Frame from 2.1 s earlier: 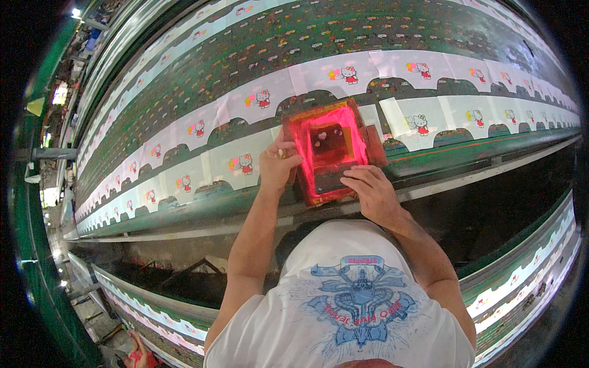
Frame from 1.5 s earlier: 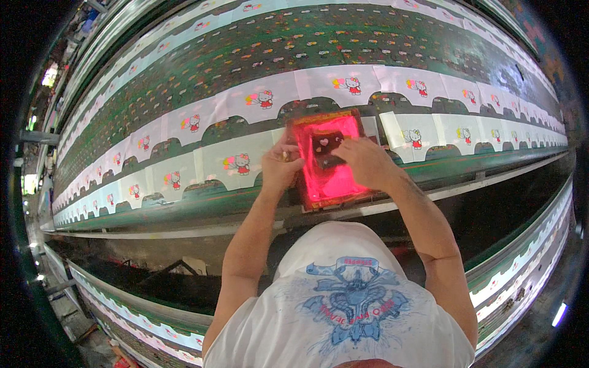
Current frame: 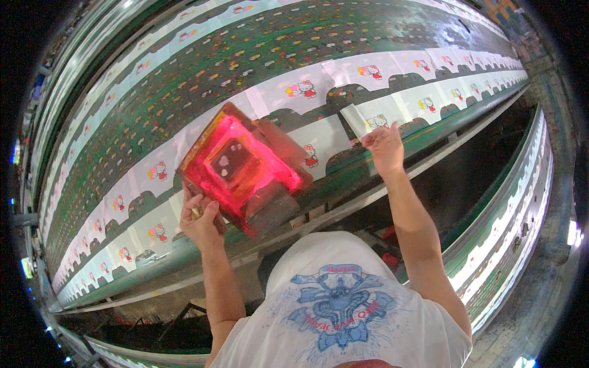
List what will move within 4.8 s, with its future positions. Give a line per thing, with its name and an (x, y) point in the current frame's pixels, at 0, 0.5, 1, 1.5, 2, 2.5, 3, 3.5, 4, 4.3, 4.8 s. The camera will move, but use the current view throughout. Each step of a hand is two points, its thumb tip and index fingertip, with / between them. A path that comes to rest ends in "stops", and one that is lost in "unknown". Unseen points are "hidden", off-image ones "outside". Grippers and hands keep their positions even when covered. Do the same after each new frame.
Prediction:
wooden printing screen with pink ink: (239, 168) (229, 178) (316, 147) (375, 136) (378, 135) (373, 135) (375, 136) (375, 133) (420, 116) (425, 112) (413, 114)
small dark squeegee: (269, 206) (259, 212) (332, 184) (390, 165) (391, 160) (377, 130) (380, 139) (390, 158) (432, 138) (440, 133) (439, 130)
left hand: (213, 202)/(201, 194) (206, 212)/(194, 206) (287, 167)/(277, 157) (345, 145)/(337, 135) (347, 146)/(341, 136) (351, 141)/(344, 134) (353, 141)/(342, 128) (349, 143)/(333, 124) (399, 121)/(389, 110) stops
right hand: (396, 123)/(374, 136) (363, 157)/(350, 167) (376, 165)/(368, 156) (412, 159)/(412, 147) (403, 170)/(392, 161) (392, 129)/(378, 124) (392, 143)/(376, 135) (401, 167)/(393, 155) (440, 144)/(437, 136) (447, 138)/(444, 132) (445, 134)/(439, 127)

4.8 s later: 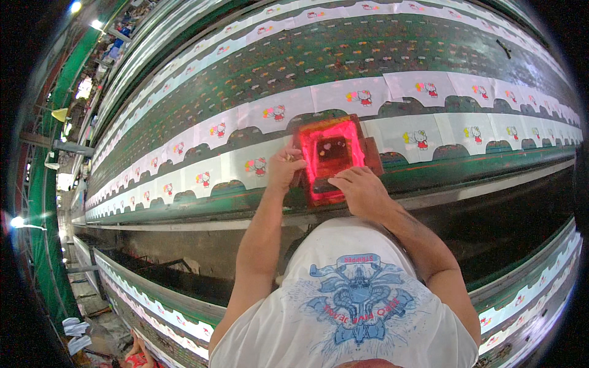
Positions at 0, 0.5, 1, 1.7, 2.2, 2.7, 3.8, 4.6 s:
wooden printing screen with pink ink: (334, 159) (334, 161) (336, 162) (336, 160) (393, 149) (412, 149) stops
small dark squeegee: (331, 185) (334, 184) (334, 143) (336, 189) (398, 180) (420, 177) (412, 132) (423, 178)
left hand: (306, 163)/(301, 152) (305, 163)/(299, 153) (312, 163)/(308, 155) (311, 164)/(307, 156) (363, 154)/(351, 132) (381, 150)/(375, 139) (391, 152)/(387, 144) (392, 151)/(381, 133)
right hand: (346, 192)/(333, 181) (350, 187)/(338, 177) (350, 146)/(335, 135) (349, 201)/(335, 187) (412, 189)/(406, 177) (430, 188)/(422, 175) (426, 138)/(412, 125) (435, 191)/(429, 174)

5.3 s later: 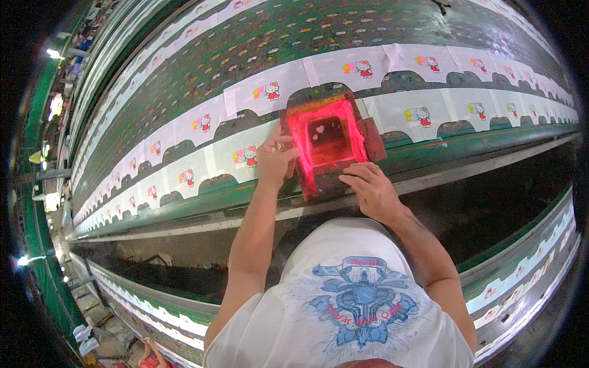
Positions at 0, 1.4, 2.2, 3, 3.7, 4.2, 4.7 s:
wooden printing screen with pink ink: (329, 144) (331, 144) (376, 135) (415, 126) (416, 129) (416, 128) (438, 122)
small dark squeegee: (333, 179) (337, 168) (382, 174) (423, 158) (413, 111) (423, 155) (443, 153)
left hand: (298, 151)/(293, 140) (311, 148)/(299, 122) (346, 144)/(344, 138) (383, 133)/(381, 123) (392, 133)/(388, 123) (392, 132)/(388, 122) (413, 126)/(411, 116)
right hand: (357, 190)/(343, 177) (350, 177)/(331, 163) (396, 182)/(388, 168) (437, 167)/(428, 154) (429, 115)/(414, 103) (436, 165)/(424, 149) (457, 162)/(455, 149)

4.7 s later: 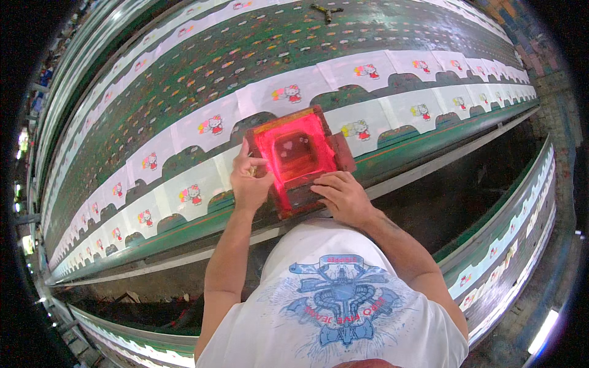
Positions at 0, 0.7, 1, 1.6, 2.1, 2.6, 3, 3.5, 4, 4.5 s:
wooden printing screen with pink ink: (296, 160) (351, 141) (348, 143) (354, 141) (354, 144) (356, 141) (360, 140) (362, 139) (412, 121) (417, 120)
small dark squeegee: (306, 193) (362, 169) (361, 170) (348, 121) (364, 169) (363, 174) (363, 174) (374, 178) (420, 154) (428, 144)
left hand: (271, 170)/(266, 161) (317, 152)/(312, 144) (322, 151)/(317, 144) (328, 150)/(324, 143) (329, 151)/(325, 144) (334, 152)/(330, 143) (339, 153)/(336, 143) (339, 148)/(336, 141) (387, 126)/(385, 119) (389, 128)/(386, 121)
right hand: (324, 200)/(313, 188) (385, 174)/(376, 164) (378, 175)/(363, 164) (366, 123)/(347, 114) (379, 175)/(363, 162) (366, 186)/(359, 155) (360, 175)/(349, 149) (398, 190)/(389, 178) (435, 167)/(429, 154) (443, 151)/(436, 142)

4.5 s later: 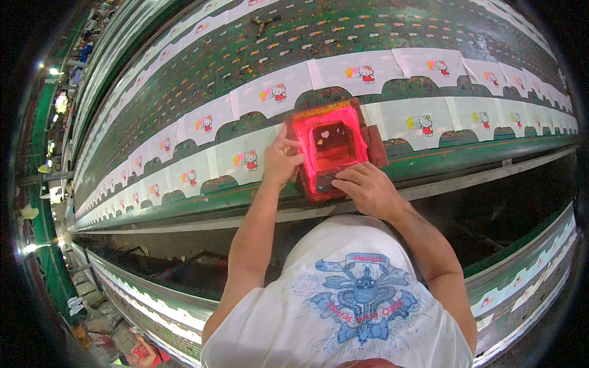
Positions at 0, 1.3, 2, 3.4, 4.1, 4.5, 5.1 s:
wooden printing screen with pink ink: (331, 148) (336, 151) (370, 139) (417, 135) (420, 135) (431, 129) (479, 126)
small dark squeegee: (334, 181) (339, 174) (375, 173) (415, 114) (424, 168) (434, 166) (486, 157)
left hand: (303, 154)/(300, 146) (310, 155)/(305, 146) (344, 144)/(341, 137) (391, 137)/(389, 127) (395, 137)/(391, 130) (406, 133)/(404, 126) (452, 126)/(450, 119)
right hand: (350, 194)/(336, 182) (349, 183)/(330, 166) (393, 184)/(387, 171) (431, 121)/(416, 108) (436, 178)/(425, 162) (448, 176)/(447, 160) (499, 162)/(499, 153)

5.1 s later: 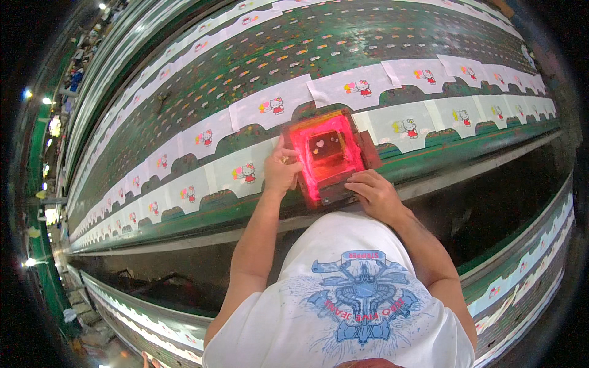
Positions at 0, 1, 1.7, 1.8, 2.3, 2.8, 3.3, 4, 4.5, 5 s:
wooden printing screen with pink ink: (328, 156) (327, 161) (328, 160) (329, 159) (327, 157) (391, 138) (403, 137) stops
small dark squeegee: (337, 191) (333, 184) (327, 165) (329, 177) (333, 189) (402, 169) (415, 165) (405, 130) (406, 138) (413, 164)
left hand: (301, 163)/(297, 156) (301, 167)/(296, 158) (304, 166)/(301, 159) (305, 165)/(301, 158) (303, 163)/(299, 157) (363, 146)/(360, 139) (371, 146)/(368, 135) (378, 145)/(375, 137) (382, 145)/(378, 137) (377, 144)/(373, 138)
right hand: (357, 194)/(348, 186) (350, 182)/(342, 175) (341, 173)/(326, 160) (343, 184)/(328, 170) (352, 199)/(340, 185) (419, 176)/(412, 165) (430, 171)/(421, 161) (420, 132)/(408, 125) (419, 145)/(406, 132) (426, 173)/(417, 160)

